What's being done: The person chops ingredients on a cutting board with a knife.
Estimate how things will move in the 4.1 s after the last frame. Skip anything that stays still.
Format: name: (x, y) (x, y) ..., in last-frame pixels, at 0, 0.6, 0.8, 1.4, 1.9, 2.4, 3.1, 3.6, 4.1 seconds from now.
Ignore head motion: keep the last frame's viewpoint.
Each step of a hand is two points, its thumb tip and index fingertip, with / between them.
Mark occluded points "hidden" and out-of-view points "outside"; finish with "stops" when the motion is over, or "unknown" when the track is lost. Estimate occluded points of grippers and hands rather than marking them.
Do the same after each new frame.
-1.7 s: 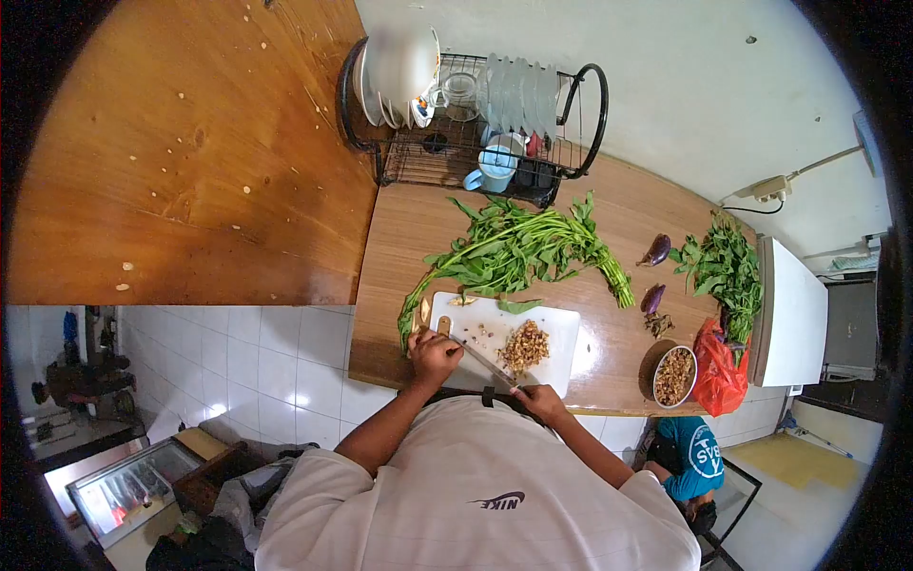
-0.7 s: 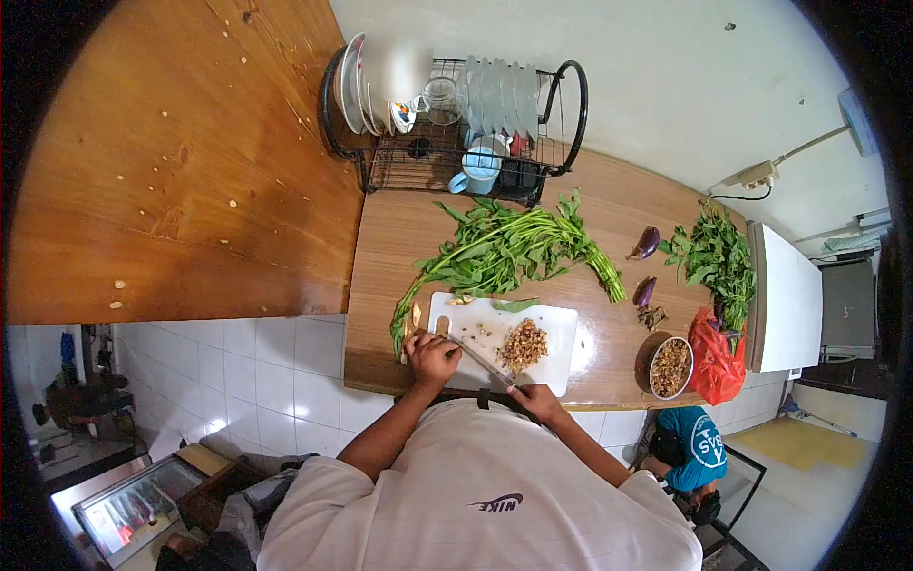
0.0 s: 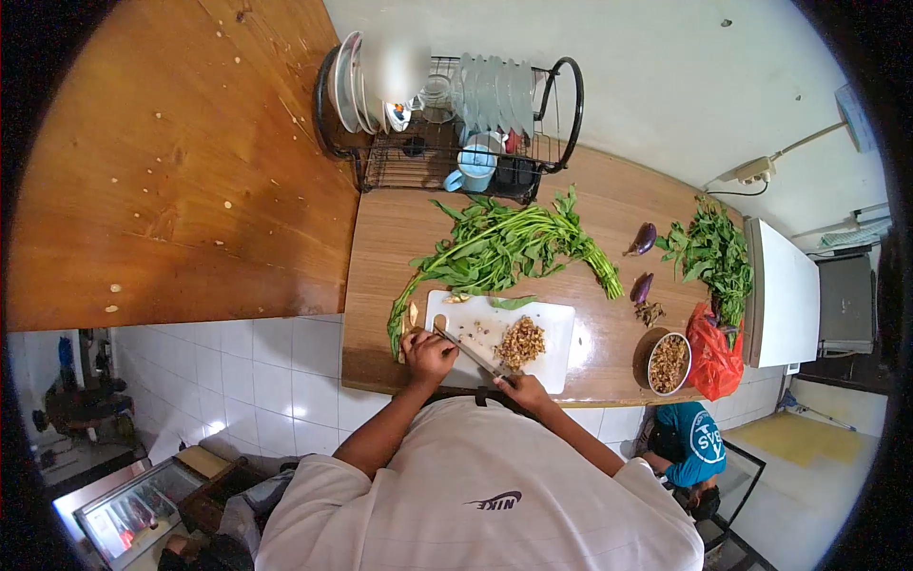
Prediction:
kitchen knife: (472, 354) (484, 364) stops

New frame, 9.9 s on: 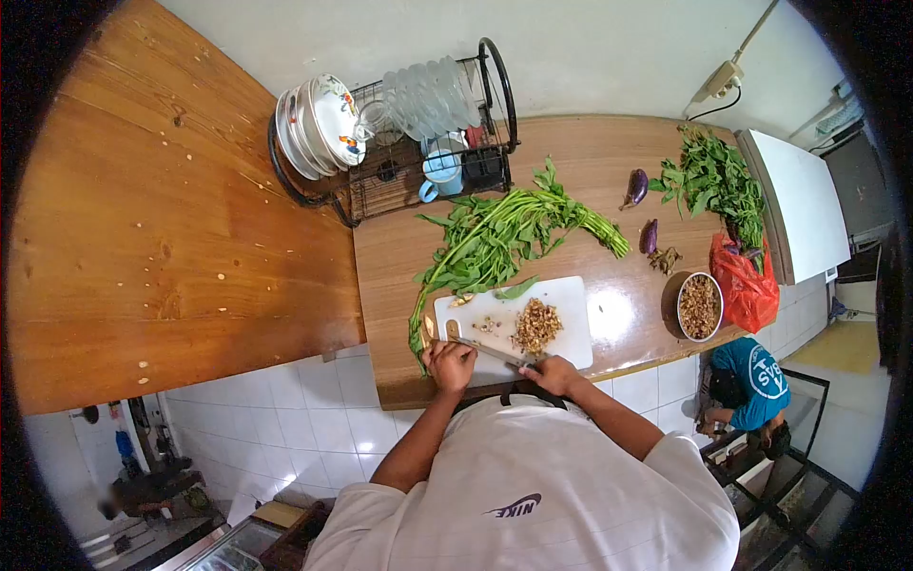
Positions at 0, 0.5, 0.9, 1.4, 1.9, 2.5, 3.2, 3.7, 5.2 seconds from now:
kitchen knife: (495, 353) (508, 361) (511, 354) (493, 356) (497, 353) (513, 360) (506, 357) (509, 362) (513, 362)
right hand: (521, 371)/(538, 377) (534, 379)/(550, 383) (538, 375)/(552, 381) (520, 375)/(537, 378) (521, 371)/(537, 380) (538, 380)/(551, 386) (532, 377)/(550, 383) (535, 378)/(551, 384) (540, 380)/(559, 385)

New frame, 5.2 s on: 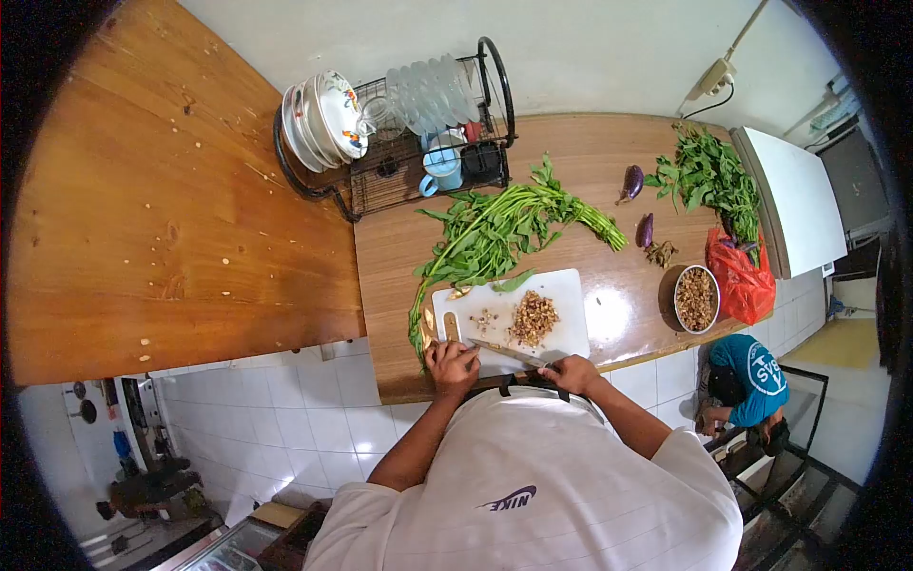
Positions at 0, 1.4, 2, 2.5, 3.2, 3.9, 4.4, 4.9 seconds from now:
kitchen knife: (512, 354) (516, 359) (509, 357) (533, 358) (537, 355) (538, 344) (488, 359) (496, 352)
left hand: (476, 359)/(477, 349) (476, 362)/(477, 350) (476, 363)/(476, 352) (477, 364)/(479, 355) (507, 336)/(491, 315) (499, 347)/(478, 317) (464, 355)/(456, 330) (450, 334)/(445, 316)
right hand: (539, 371)/(558, 377) (545, 375)/(561, 380) (537, 372)/(550, 376) (561, 378)/(570, 376) (557, 376)/(575, 373) (559, 375)/(572, 379) (510, 386)/(512, 385) (509, 384)/(513, 389)

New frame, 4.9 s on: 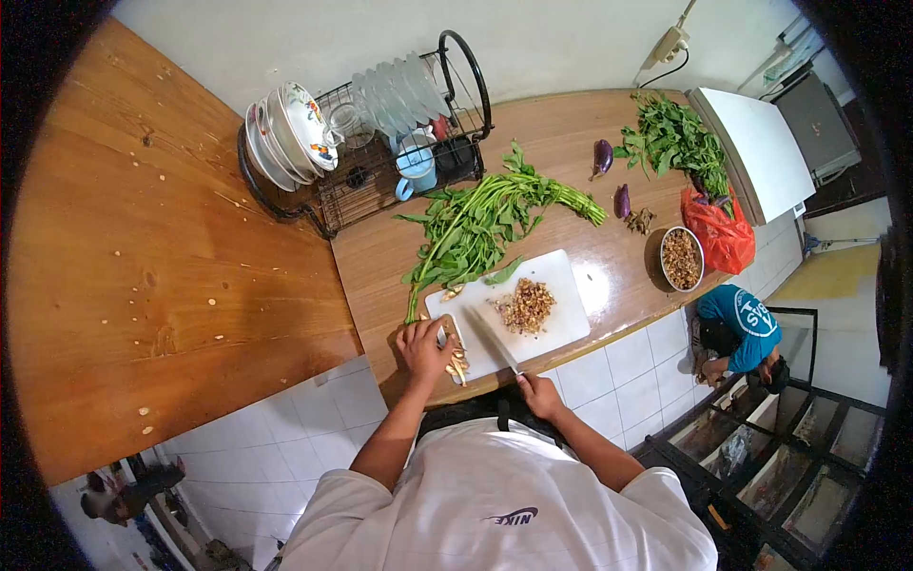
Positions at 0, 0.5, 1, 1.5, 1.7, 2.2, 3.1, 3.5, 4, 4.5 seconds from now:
kitchen knife: (499, 345) (517, 332) (510, 319) (522, 324) (517, 321) (514, 326) (511, 329) (497, 323) (513, 328) (496, 323)
small pale eggplant piece: (451, 293) (451, 293) (475, 312) (479, 318) (474, 315) stops
left hand: (452, 336)/(444, 318) (453, 324)/(445, 309) (473, 319)/(472, 311) (483, 317)/(474, 314) (478, 316)/(466, 314) stops
right hand: (520, 374)/(523, 379) (541, 369)/(546, 376) (554, 341)/(560, 346) (549, 335)/(558, 337) (550, 333)/(560, 336) (546, 335)/(558, 341) (544, 343)/(556, 348) (527, 336)/(545, 341) (546, 339)/(560, 345) (526, 336)/(542, 340)

